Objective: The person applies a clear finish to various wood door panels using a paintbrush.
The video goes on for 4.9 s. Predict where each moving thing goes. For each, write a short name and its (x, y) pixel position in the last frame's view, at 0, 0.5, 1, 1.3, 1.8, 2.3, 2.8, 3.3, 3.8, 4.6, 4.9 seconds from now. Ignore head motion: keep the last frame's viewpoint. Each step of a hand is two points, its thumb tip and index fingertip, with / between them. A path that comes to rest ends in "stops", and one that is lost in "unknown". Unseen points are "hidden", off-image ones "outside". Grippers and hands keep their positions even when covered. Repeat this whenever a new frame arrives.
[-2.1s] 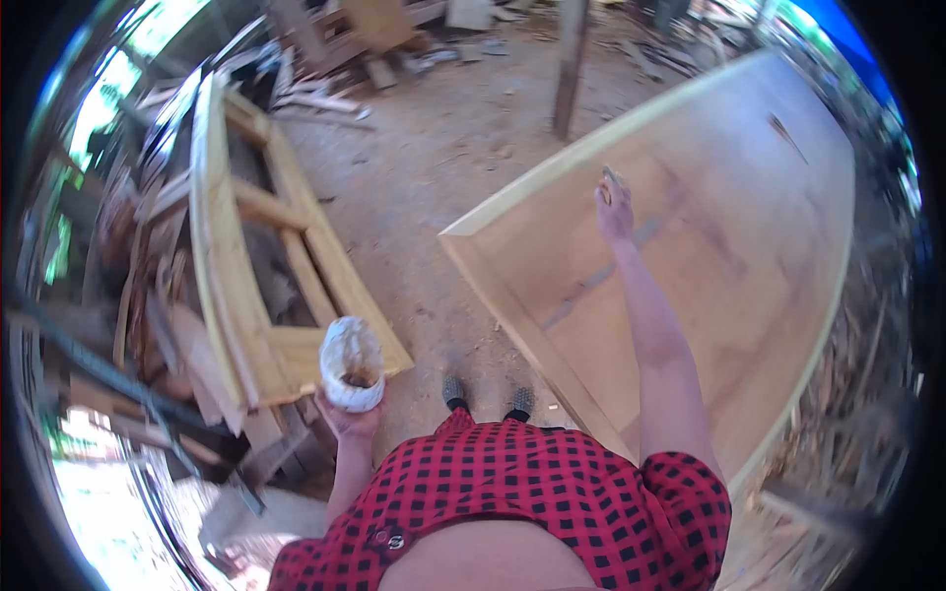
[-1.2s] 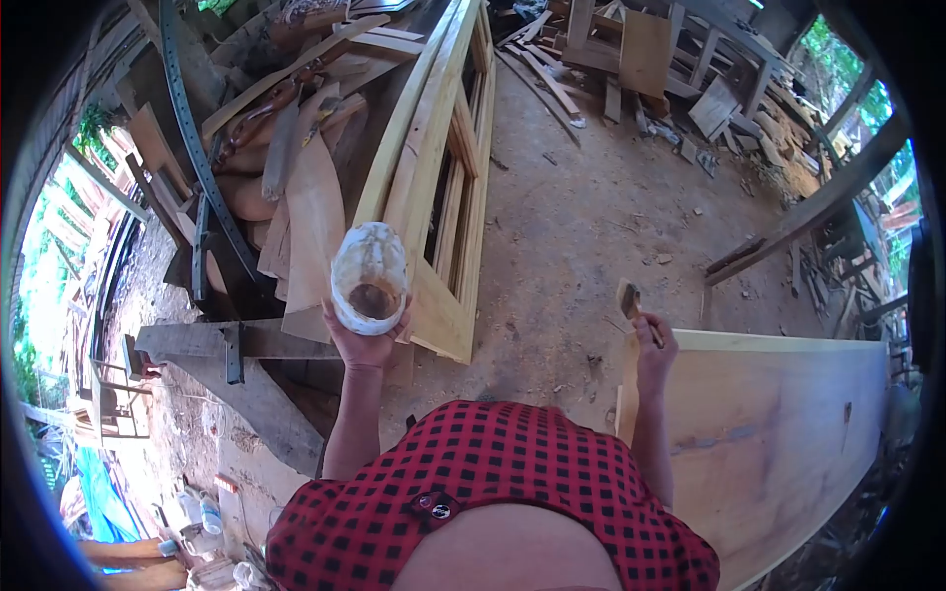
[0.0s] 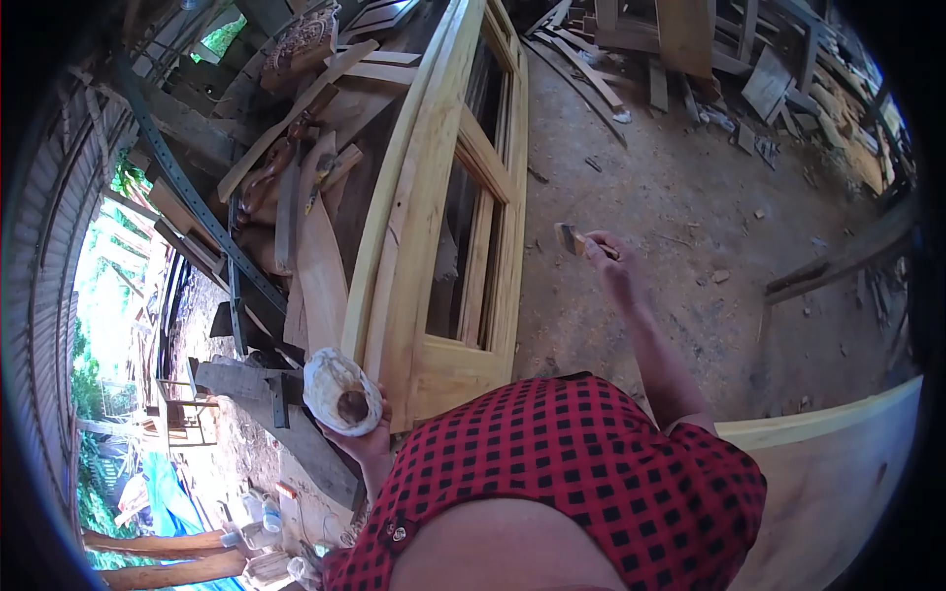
white plastic container: (343, 392) (342, 352) (409, 234) (415, 257) (426, 258) (445, 307) (448, 356) (465, 350) (501, 274) (539, 246) (544, 244)
wooden-handled paintbrush: (581, 242) (483, 171) (449, 178) (460, 98) (451, 168) (460, 87) (439, 209) (448, 114) (464, 96) (465, 66) (463, 57)
left hand: (317, 417)/(343, 382) (337, 380)/(346, 343) (403, 246)/(406, 229) (401, 257)/(406, 251) (414, 260)/(416, 259) (439, 319)/(438, 311) (458, 383)/(442, 352) (479, 371)/(456, 347) (512, 288)/(496, 277) (552, 252)/(535, 252) (558, 252)/(541, 250)
right hand: (591, 243)/(587, 239) (490, 176)/(487, 172) (459, 181)/(453, 179) (470, 99)/(466, 96) (468, 179)/(465, 176) (468, 98)/(467, 95) (447, 216)/(441, 215) (460, 124)/(459, 120) (476, 98)/(472, 95) (475, 66)/(471, 63) (472, 67)/(466, 63)

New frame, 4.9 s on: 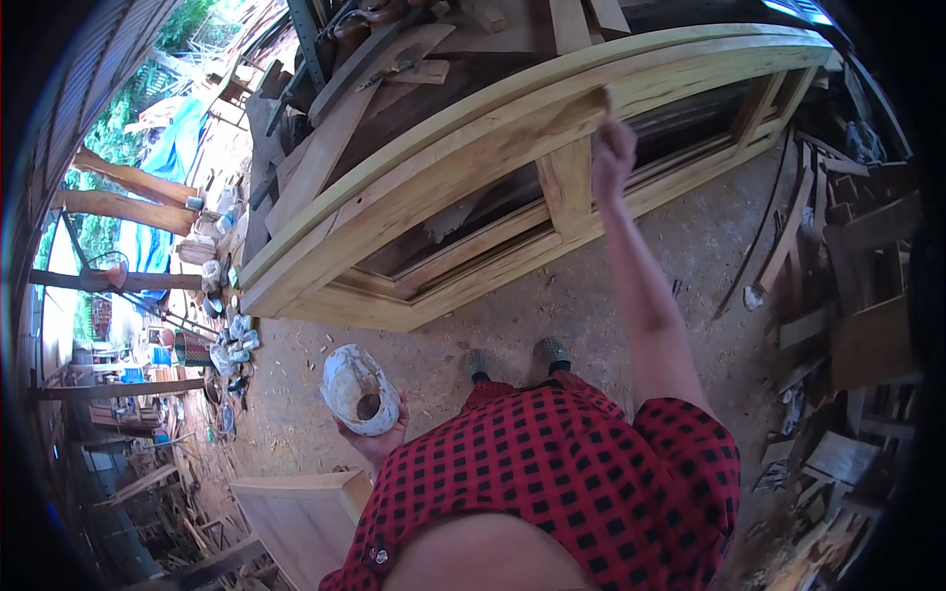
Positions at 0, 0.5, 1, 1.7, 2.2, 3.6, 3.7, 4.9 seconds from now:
white plastic container: (361, 390) (368, 399) (370, 391) (378, 406) (368, 412) (367, 430) (365, 433) (375, 454)
wooden-handled paintbrush: (608, 109) (590, 188) (588, 122) (520, 142) (392, 220) (364, 214) (326, 237) (272, 321)
left hand: (334, 416)/(366, 384) (340, 424)/(375, 396) (340, 413)/(377, 385) (353, 433)/(382, 402) (345, 439)/(368, 411) (353, 456)/(369, 430) (351, 458)/(366, 433) (368, 479)/(376, 452)
right hand: (600, 133)/(599, 122) (601, 190)/(602, 185) (632, 149)/(624, 142) (519, 156)/(524, 150) (411, 226)/(407, 220) (356, 220)/(363, 209) (327, 249)/(329, 241) (295, 327)/(294, 329)

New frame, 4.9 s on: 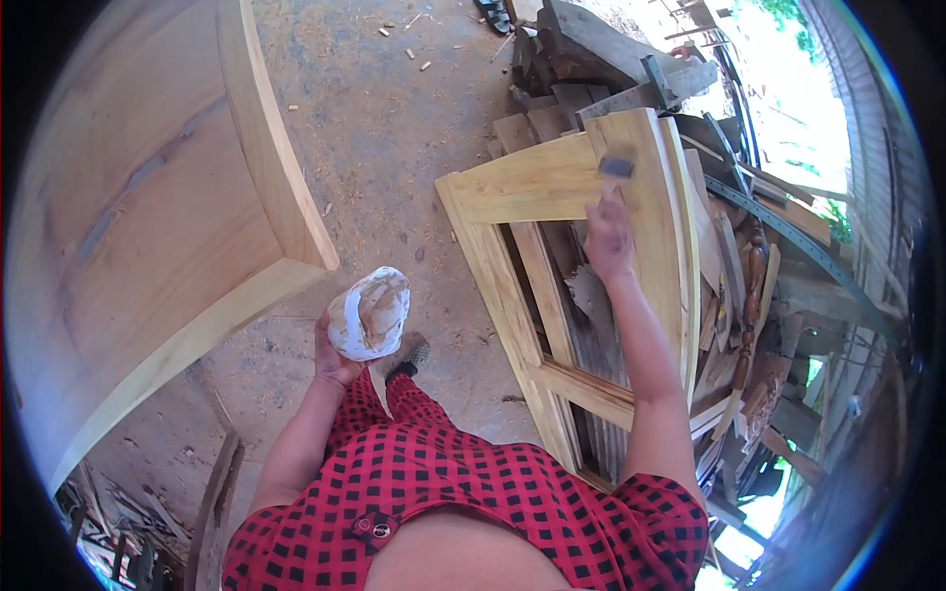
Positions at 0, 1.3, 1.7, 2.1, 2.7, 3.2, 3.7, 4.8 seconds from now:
white plastic container: (368, 315) (420, 353) (418, 351) (414, 333) (417, 315) (409, 295) (397, 288) (387, 283)
wooden-handled paintbrush: (613, 174) (624, 162) (553, 227) (578, 176) (518, 192) (522, 194) (490, 211) (446, 187)
left hand: (321, 313)/(361, 298) (382, 344)/(407, 338) (384, 341)/(407, 335) (383, 328)/(404, 320) (388, 309)/(407, 303) (383, 291)/(402, 284) (371, 286)/(391, 277) (362, 279)/(382, 272)
right hand: (597, 219)/(594, 214) (621, 196)/(620, 182) (551, 257)/(543, 245) (572, 210)/(570, 195) (524, 210)/(524, 199) (511, 220)/(505, 210) (494, 222)/(494, 215) (445, 201)/(442, 194)

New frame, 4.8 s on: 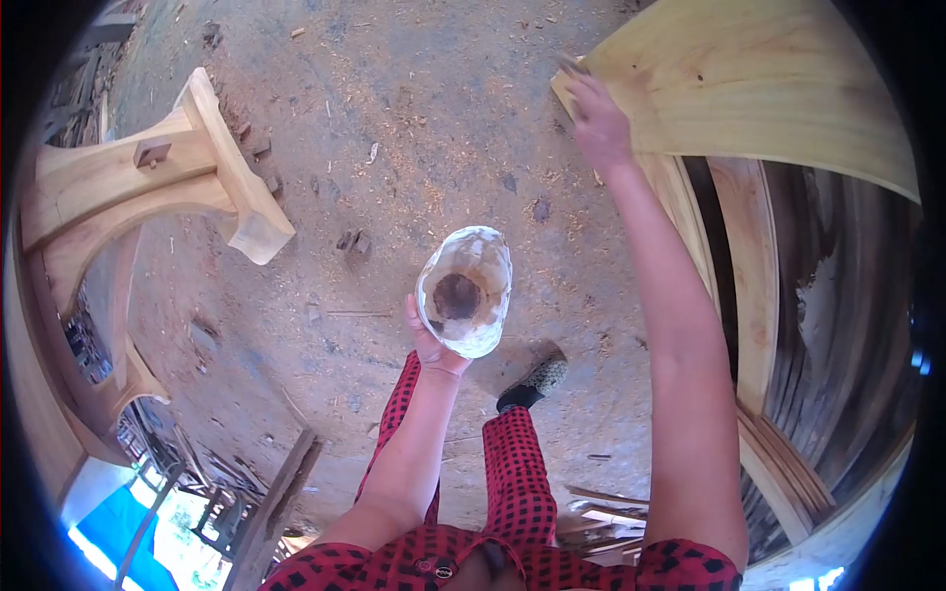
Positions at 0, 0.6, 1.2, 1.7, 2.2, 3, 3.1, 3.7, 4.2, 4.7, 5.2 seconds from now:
white plastic container: (464, 291) (478, 286) (522, 303) (546, 313) (570, 316) (587, 315) (588, 314) (602, 315) (593, 310) (594, 313) (577, 299)
wooden-handled paintbrush: (573, 71) (671, 325) (706, 347) (703, 388) (716, 368) (706, 256) (722, 311) (773, 310) (754, 436) (771, 255) (785, 300)
left hand: (406, 291)/(454, 267) (424, 285)/(478, 266) (476, 305)/(522, 284) (506, 308)/(550, 295) (535, 309)/(571, 304) (554, 310)/(583, 297) (555, 310)/(585, 296) (578, 312)/(597, 298) (561, 306)/(588, 294) (564, 303)/(589, 292) (539, 289)/(573, 278)
right hand: (577, 102)/(567, 86) (660, 347)/(658, 339) (687, 389)/(686, 373) (713, 396)/(718, 392) (713, 388)/(718, 382) (697, 272)/(704, 264) (718, 331)/(722, 323) (749, 346)/(762, 337) (746, 442)/(750, 442) (741, 283)/(752, 280) (754, 314)/(764, 305)

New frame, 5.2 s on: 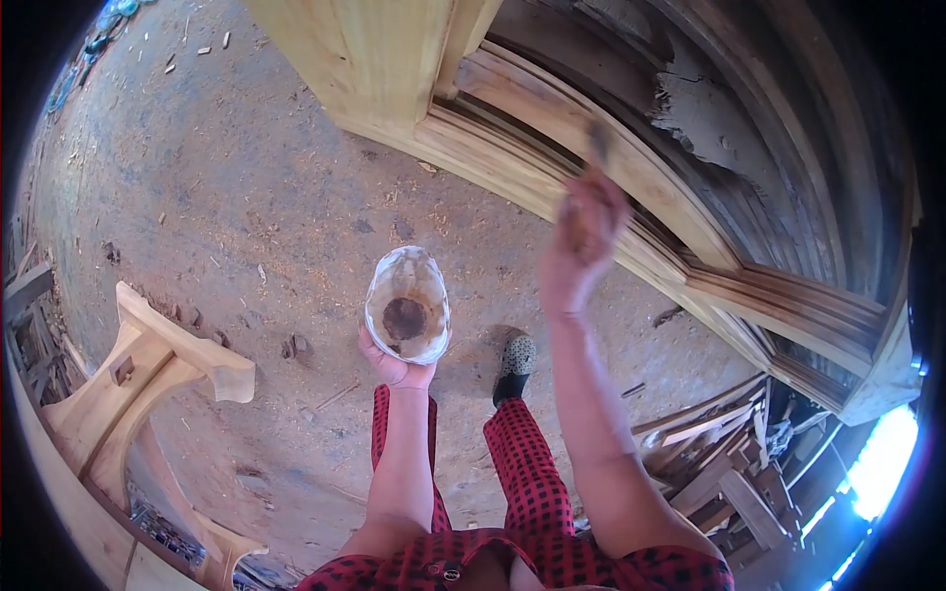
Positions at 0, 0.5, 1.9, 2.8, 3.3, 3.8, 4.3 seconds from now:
white plastic container: (408, 306) (406, 304) (477, 314) (534, 324) (537, 328) (533, 346) (544, 479)
wooden-handled paintbrush: (596, 157) (689, 193) (635, 259) (852, 410) (713, 329) (832, 392) (807, 389)
left hand: (360, 322)/(399, 289) (359, 324)/(395, 291) (434, 327)/(463, 301) (492, 319)/(517, 303) (496, 324)/(522, 310) (495, 338)/(521, 325) (504, 480)/(548, 444)
right hand: (568, 201)/(563, 185) (680, 225)/(683, 211) (636, 287)/(640, 276) (837, 450)/(842, 435) (717, 367)/(717, 358) (825, 449)/(828, 434) (808, 425)/(808, 412)

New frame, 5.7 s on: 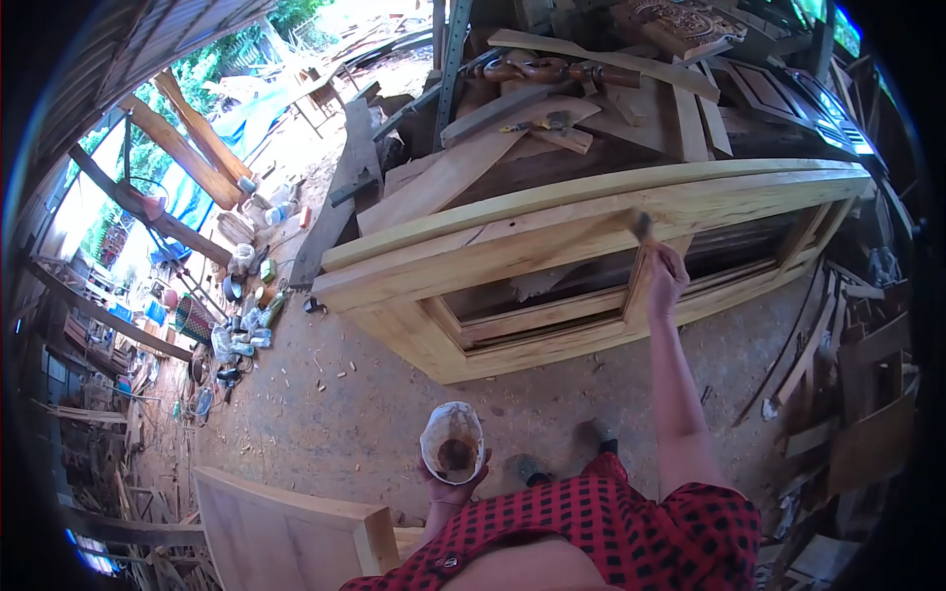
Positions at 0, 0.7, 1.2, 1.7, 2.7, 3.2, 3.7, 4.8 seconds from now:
white plastic container: (452, 442) (531, 388) (612, 336) (627, 330) (679, 252) (673, 183) (711, 153) (723, 152)
wooden-handled paintbrush: (647, 238) (687, 237) (693, 219) (786, 216) (758, 216) (796, 200) (769, 201) (783, 218)
left hand: (417, 457)/(456, 434) (501, 413)/(541, 382) (589, 342)/(620, 329) (609, 339)/(628, 326) (667, 255)/(678, 250) (658, 181)/(673, 185) (702, 147)/(709, 155) (726, 150)/(719, 153)
right hand: (647, 251)/(650, 245) (692, 249)/(692, 244) (698, 244)/(698, 238) (777, 227)/(781, 220) (758, 236)/(760, 230) (799, 210)/(799, 205) (772, 222)/(772, 215) (788, 235)/(788, 229)

